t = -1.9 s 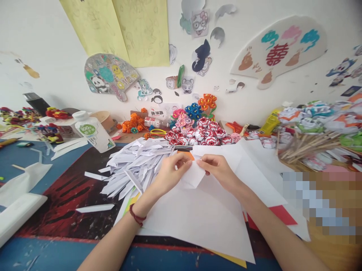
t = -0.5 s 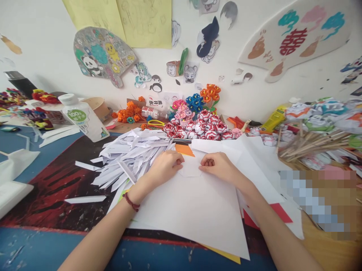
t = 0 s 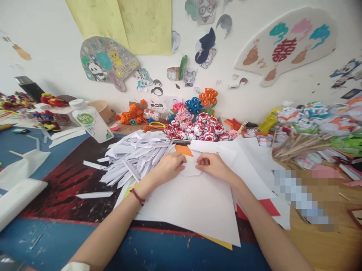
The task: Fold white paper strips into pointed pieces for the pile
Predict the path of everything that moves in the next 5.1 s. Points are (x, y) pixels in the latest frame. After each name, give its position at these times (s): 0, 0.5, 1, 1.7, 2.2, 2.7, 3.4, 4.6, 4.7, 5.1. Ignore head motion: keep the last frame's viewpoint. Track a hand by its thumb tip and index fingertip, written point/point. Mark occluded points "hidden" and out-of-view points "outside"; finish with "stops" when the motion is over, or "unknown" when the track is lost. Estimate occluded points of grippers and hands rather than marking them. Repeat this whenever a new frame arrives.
folded white paper piece: (191, 166) (192, 167) (191, 168) (191, 170) (191, 171) (190, 170) (190, 171) (191, 175) (189, 175) (189, 173)
left hand: (183, 167)/(185, 165) (184, 167)/(186, 166) (182, 165)/(188, 166) (183, 170)/(186, 170) (183, 173)/(182, 173) (182, 172)/(182, 172) (186, 166)/(185, 167) (187, 170)/(190, 174) (187, 170)/(190, 172) (184, 165)/(182, 169)
right hand: (197, 167)/(198, 166) (198, 166)/(197, 165) (199, 166)/(195, 166) (198, 168)/(196, 170) (199, 169)/(199, 172) (205, 172)/(196, 171) (200, 171)/(196, 171) (196, 171)/(194, 174) (193, 171)/(192, 174) (192, 169)/(191, 172)

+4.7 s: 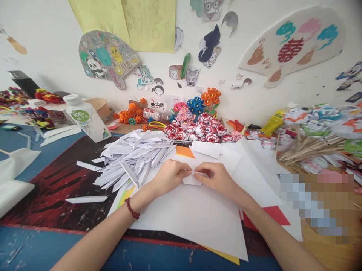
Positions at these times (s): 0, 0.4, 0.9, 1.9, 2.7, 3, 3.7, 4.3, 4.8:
folded white paper piece: (192, 178) (192, 176) (183, 145) (189, 171) (189, 175) stops
left hand: (190, 172)/(193, 175) (187, 167)/(184, 171) (183, 158)/(183, 157) (181, 170)/(184, 168) (183, 173)/(183, 174) (185, 174)/(182, 176) (187, 174)/(188, 175) (184, 178)/(181, 180) (185, 179)/(181, 181)
right hand: (197, 174)/(195, 177) (195, 171)/(194, 174) (188, 147)/(187, 146) (196, 173)/(193, 170) (198, 173)/(194, 173) (199, 173)/(194, 175) (198, 173)/(193, 175) (197, 174)/(197, 178) (196, 178)/(195, 178)

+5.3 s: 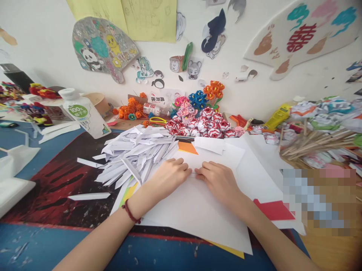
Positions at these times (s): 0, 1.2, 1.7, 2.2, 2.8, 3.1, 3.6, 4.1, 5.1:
folded white paper piece: (193, 174) (193, 174) (192, 173) (193, 172) (194, 166) (193, 164) (192, 167) (195, 164) (198, 171)
left hand: (188, 177)/(186, 176) (188, 175)/(188, 174) (185, 171)/(181, 173) (190, 172)/(189, 171) (189, 170)/(184, 174) (187, 169)/(183, 172) (185, 172)/(183, 172) (192, 165)/(189, 166) (195, 170)/(193, 176)
right hand: (198, 174)/(198, 175) (201, 173)/(200, 177) (208, 177)/(200, 175) (199, 172)/(198, 173) (201, 168)/(198, 174) (204, 167)/(202, 174) (204, 172)/(199, 172) (202, 167)/(201, 171) (204, 168)/(202, 177)

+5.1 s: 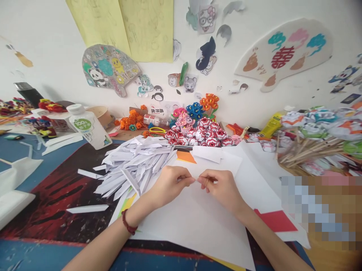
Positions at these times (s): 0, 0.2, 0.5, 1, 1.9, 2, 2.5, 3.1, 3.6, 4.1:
folded white paper piece: (196, 181) (197, 181) (195, 173) (192, 181) (134, 139) hidden hidden hidden hidden hidden
white paper strip: (206, 154) (206, 154) (206, 154) (206, 154) (206, 154) (206, 155) (205, 139) (197, 143) (197, 147) (201, 146)
left hand: (193, 180)/(192, 186) (192, 179)/(191, 186) (189, 176)/(188, 182) (189, 182)/(189, 184) (137, 136)/(142, 132) (144, 135)/(149, 131) (210, 150)/(208, 139) (201, 150)/(198, 144) (195, 149)/(189, 140) (199, 149)/(199, 141)
right hand: (201, 178)/(200, 186) (204, 177)/(203, 186) (202, 173)/(200, 179) (195, 178)/(194, 181) (210, 158)/(208, 152) (211, 158)/(209, 154) (213, 138)/(209, 139) (202, 148)/(195, 151) (203, 147)/(204, 149) (201, 149)/(200, 148)

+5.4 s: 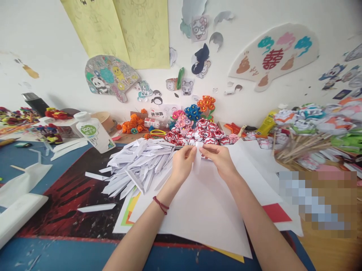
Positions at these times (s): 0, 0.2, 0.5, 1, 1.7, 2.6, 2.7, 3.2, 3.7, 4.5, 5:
white paper strip: (198, 157) (197, 156) (198, 157) (197, 158) (197, 158) (198, 159) (197, 158) (195, 161) (195, 162) (197, 164) (200, 161)
right hand: (200, 150)/(200, 146) (200, 149)/(200, 146) (200, 148)/(200, 147) (199, 149)/(199, 148) (200, 148)/(199, 149) (201, 148)/(200, 148) (200, 149)/(199, 149) (199, 151)/(197, 151) (199, 151)/(197, 152) (198, 150)/(198, 154) (202, 147)/(202, 149)

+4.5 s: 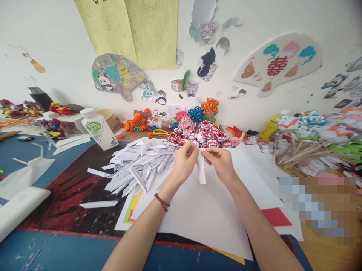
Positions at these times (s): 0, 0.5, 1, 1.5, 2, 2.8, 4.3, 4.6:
white paper strip: (201, 165) (204, 162) (208, 160) (213, 157) (213, 156) (217, 154) (215, 156) (208, 156)
left hand: (200, 149)/(198, 154) (202, 150)/(202, 156) (207, 153)/(204, 160) (213, 156)/(209, 163) (215, 158)/(210, 164) (214, 162)/(211, 166) (209, 160)/(208, 167) (207, 156)/(205, 164)
right hand: (203, 151)/(203, 155) (207, 149)/(207, 150) (212, 146)/(211, 148) (217, 144)/(217, 145) (218, 143)/(218, 145) (224, 141)/(223, 143) (216, 147)/(215, 148) (210, 149)/(208, 151)

